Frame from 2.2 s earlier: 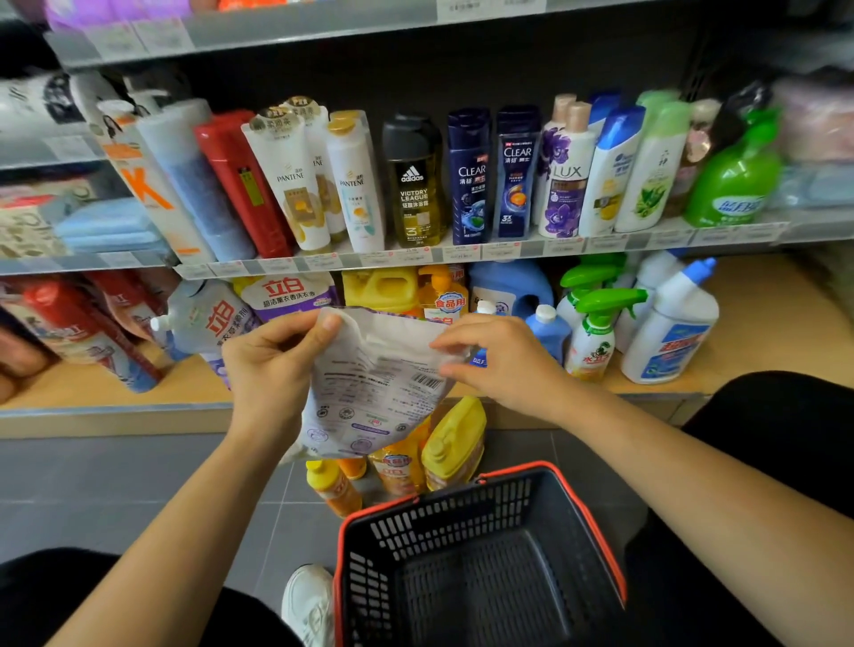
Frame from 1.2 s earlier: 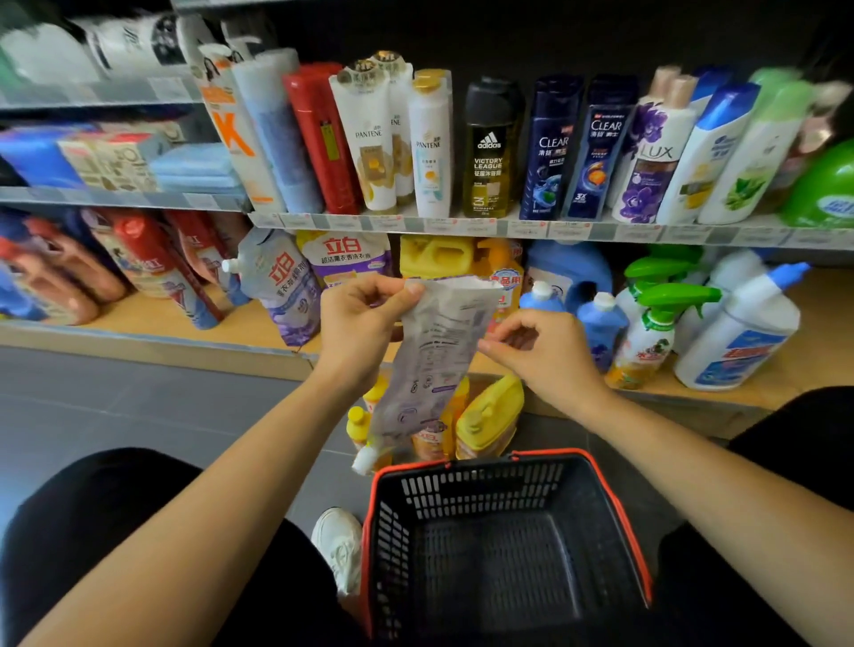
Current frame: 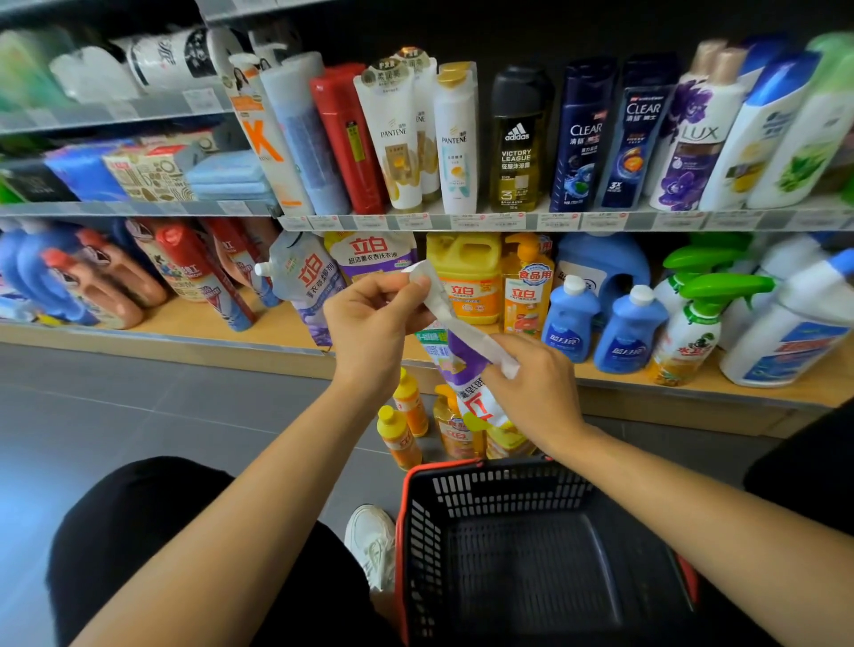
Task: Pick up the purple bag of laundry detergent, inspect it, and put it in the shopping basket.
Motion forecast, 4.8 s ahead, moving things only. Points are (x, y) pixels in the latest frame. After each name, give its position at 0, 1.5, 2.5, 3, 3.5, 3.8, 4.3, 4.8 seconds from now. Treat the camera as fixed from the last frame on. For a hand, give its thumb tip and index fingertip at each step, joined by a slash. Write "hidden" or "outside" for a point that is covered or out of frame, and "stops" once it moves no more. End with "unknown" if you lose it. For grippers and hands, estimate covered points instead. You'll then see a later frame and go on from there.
purple and yellow laundry detergent pouch: (467, 358) (420, 362) (328, 322) (348, 398) (351, 408) stops
pale lavender fabric softener pouch: (307, 280) (307, 280) (296, 280) (291, 288) (244, 326) (248, 316) (422, 372) (581, 437)
left hand: (421, 283)/(423, 288) (342, 298)/(345, 305) (279, 278)/(256, 268) (265, 273)/(256, 275) (222, 276)/(214, 280) (216, 275)/(214, 267) (386, 291)/(393, 273) (519, 366)/(539, 357)
right hand: (495, 366)/(483, 349) (509, 337)/(516, 320) (312, 276)/(309, 265) (331, 376)/(332, 370) (322, 411)/(314, 378) (336, 359)/(335, 328) (411, 309)/(429, 296) (554, 382)/(587, 406)

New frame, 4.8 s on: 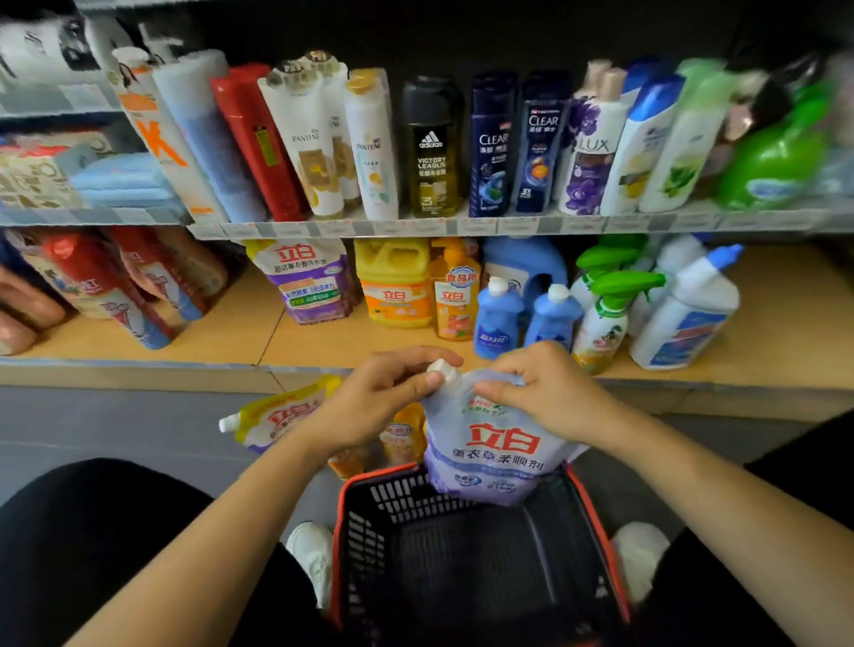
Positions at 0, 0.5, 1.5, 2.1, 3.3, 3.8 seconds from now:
pale lavender fabric softener pouch: (496, 438) (519, 459) (492, 469) stops
left hand: (437, 372)/(457, 362) (459, 379)/(455, 401) (436, 413)/(451, 397) (430, 431)/(455, 408) (447, 403)/(445, 408) (446, 404)/(440, 400)
right hand: (472, 386)/(502, 407) (480, 410)/(524, 423) (468, 422)/(473, 425) stops

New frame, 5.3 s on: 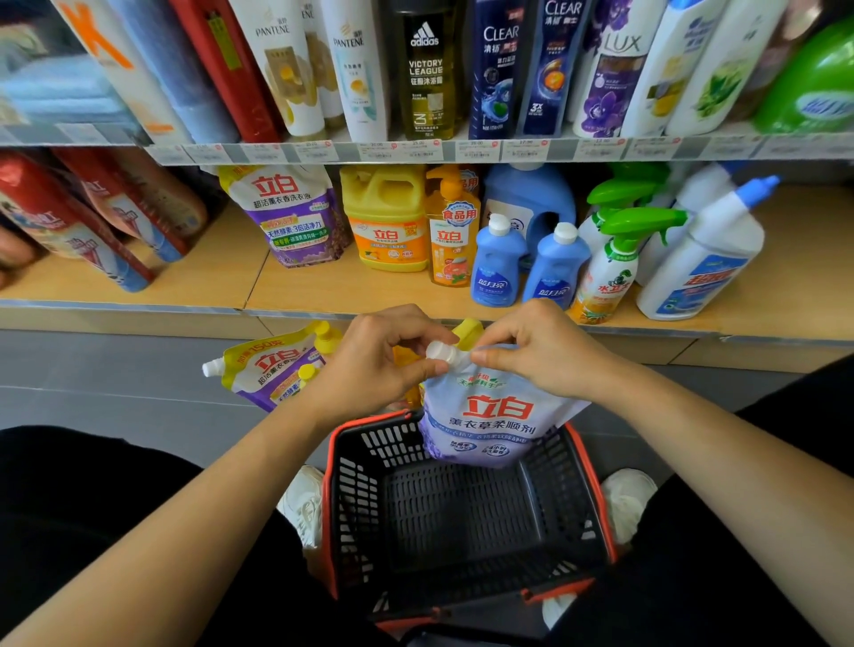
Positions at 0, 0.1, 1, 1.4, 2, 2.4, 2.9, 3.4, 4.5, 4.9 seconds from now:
pale lavender fabric softener pouch: (494, 408) (493, 409) (530, 327) (488, 303) (484, 376) (500, 365) (559, 323) (555, 306) (412, 498) (452, 480)
left hand: (447, 365)/(454, 340) (459, 358)/(451, 340) (435, 362)/(434, 362) (423, 283)/(418, 286) (476, 306)/(472, 299) (507, 325)/(508, 314) (532, 433)/(546, 355) (492, 383)/(484, 328) (438, 461)/(401, 457) (463, 438)/(465, 441)
right hand: (471, 355)/(467, 357) (468, 360)/(463, 361) (582, 237)/(578, 232) (591, 277)/(587, 274) (503, 312)/(497, 273) (524, 294)/(525, 290) (600, 241)/(598, 238) (609, 232)/(613, 232) (496, 496)/(486, 482) (522, 489)/(515, 464)

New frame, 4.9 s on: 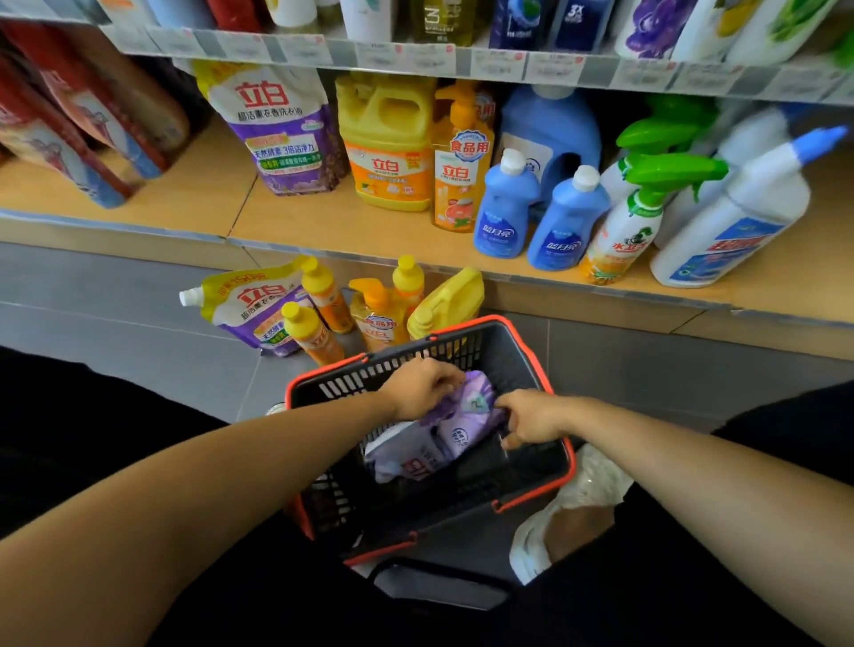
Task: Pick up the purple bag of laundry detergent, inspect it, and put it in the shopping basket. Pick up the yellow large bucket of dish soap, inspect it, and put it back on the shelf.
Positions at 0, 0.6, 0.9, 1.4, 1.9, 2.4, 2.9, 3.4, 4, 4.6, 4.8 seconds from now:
purple and yellow laundry detergent pouch: (275, 127) (275, 127) (275, 127) (278, 129) (274, 140) (259, 156) (243, 146) (425, 284) (544, 345) (519, 358) (507, 359)
left hand: (449, 391)/(451, 393) (347, 257)/(350, 264) (285, 192)/(288, 192) (277, 136)/(258, 130) (250, 142)/(243, 144) (223, 110)/(223, 127) (205, 73)/(197, 91) (406, 212)/(409, 226) (451, 295)/(473, 270) (459, 267)/(460, 267) (459, 274)/(447, 280)
right hand: (504, 446)/(499, 420) (422, 277)/(421, 267) (370, 195)/(374, 143) (367, 190)/(376, 124) (367, 183)/(372, 121) (380, 198)/(372, 123) (373, 97)/(386, 100) (447, 184)/(431, 167) (495, 286)/(490, 295) (481, 283)/(484, 306) (471, 295)/(466, 310)

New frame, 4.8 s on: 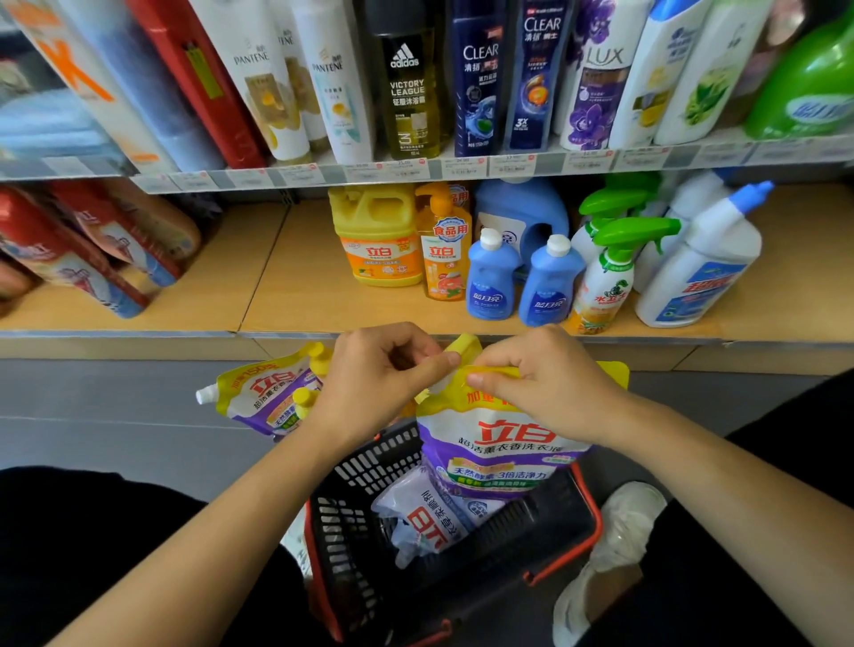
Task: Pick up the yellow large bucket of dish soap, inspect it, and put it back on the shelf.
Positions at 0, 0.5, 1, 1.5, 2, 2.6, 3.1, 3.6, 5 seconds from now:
purple and yellow laundry detergent pouch: (507, 430) (506, 411) (507, 395) (514, 351) (482, 336) (450, 378) (494, 393) (524, 364) (450, 385)
left hand: (454, 354)/(444, 359) (447, 369)/(459, 353) (420, 363)/(421, 352) (434, 385)/(441, 390) (392, 324)/(379, 339) (442, 325)/(429, 325) (473, 369)/(466, 361) (486, 458)/(496, 372) (450, 338)/(439, 355)
right hand: (467, 370)/(465, 384) (470, 362)/(459, 365) (491, 336)/(476, 325) (537, 272)/(525, 280) (564, 288)/(570, 309) (486, 328)/(476, 295) (495, 330)/(492, 317) (541, 286)/(534, 277) (541, 270)/(538, 261)

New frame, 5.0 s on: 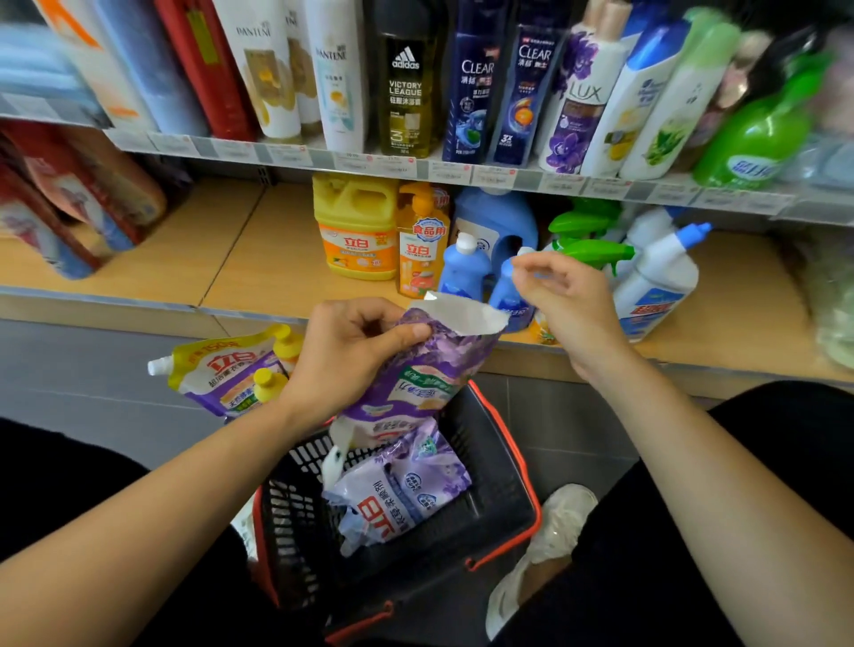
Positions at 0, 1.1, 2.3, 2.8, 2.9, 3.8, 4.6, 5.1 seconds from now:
purple and yellow laundry detergent pouch: (223, 374) (223, 374) (223, 374) (223, 374) (223, 374) (224, 371) (158, 265) (197, 247)
purple and yellow laundry detergent pouch: (420, 370) (397, 317) (159, 184) (190, 199) (194, 200) (148, 186) stops
left hand: (424, 325)/(412, 341) (333, 365)/(343, 366) (223, 185)/(220, 182) (190, 208)/(186, 201) (193, 201)/(195, 203) (181, 357)/(179, 347) (69, 227)/(73, 227) (129, 226)/(117, 213)
right hand: (512, 274)/(510, 265) (456, 246)/(472, 222) (261, 248)/(275, 232) (280, 242)/(287, 243) (286, 250)/(290, 257) (249, 355)/(257, 332) (171, 213)/(185, 230) (219, 195)/(230, 211)

